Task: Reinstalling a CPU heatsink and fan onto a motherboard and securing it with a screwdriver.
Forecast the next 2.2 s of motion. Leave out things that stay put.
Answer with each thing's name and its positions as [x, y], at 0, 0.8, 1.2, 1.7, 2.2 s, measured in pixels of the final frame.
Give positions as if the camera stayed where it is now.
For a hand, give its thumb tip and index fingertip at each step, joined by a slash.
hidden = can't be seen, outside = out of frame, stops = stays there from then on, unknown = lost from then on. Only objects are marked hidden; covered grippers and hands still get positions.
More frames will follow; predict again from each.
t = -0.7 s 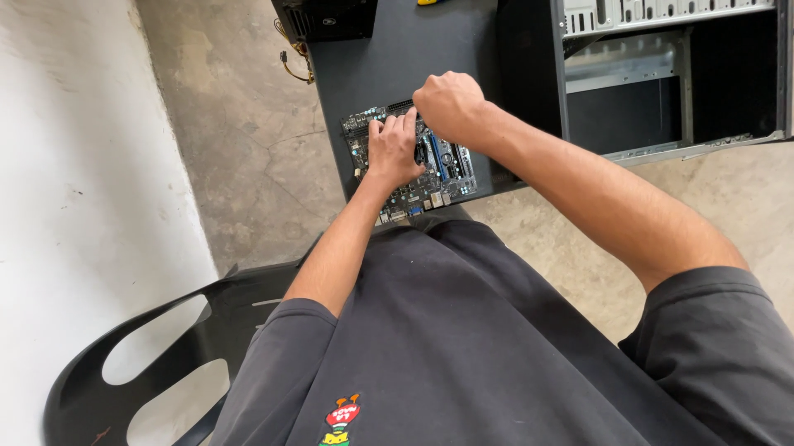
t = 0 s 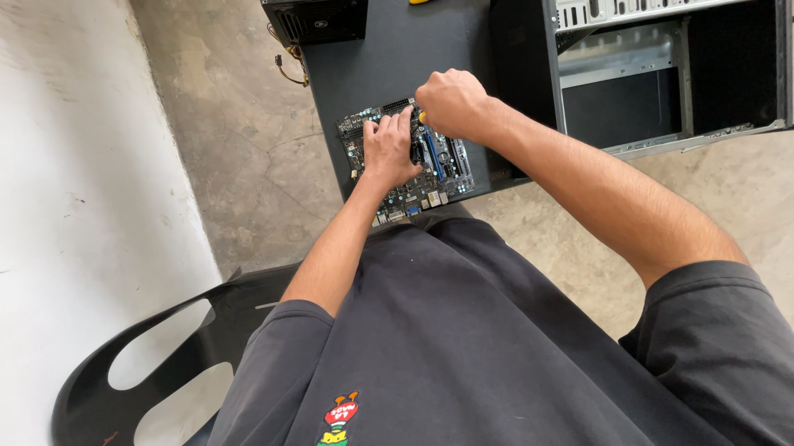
yellow-handled screwdriver: [423, 118] [420, 122] [420, 120] [408, 103] [405, 106]
left hand: [422, 166]/[407, 106] [415, 166]/[410, 131] [414, 166]/[411, 132] [418, 164]/[406, 128] [418, 164]/[406, 126]

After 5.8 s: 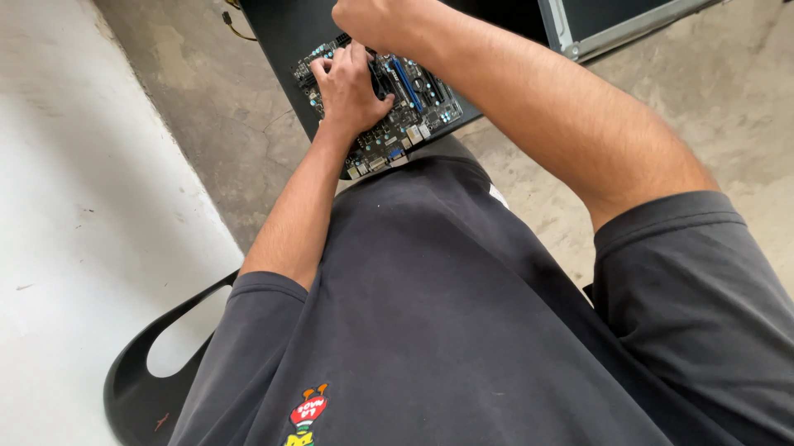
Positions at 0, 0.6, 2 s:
left hand: [392, 95]/[364, 60] [387, 98]/[354, 43] [388, 104]/[359, 73]
right hand: [380, 9]/[380, 32] [378, 46]/[372, 32] [363, 37]/[372, 46]

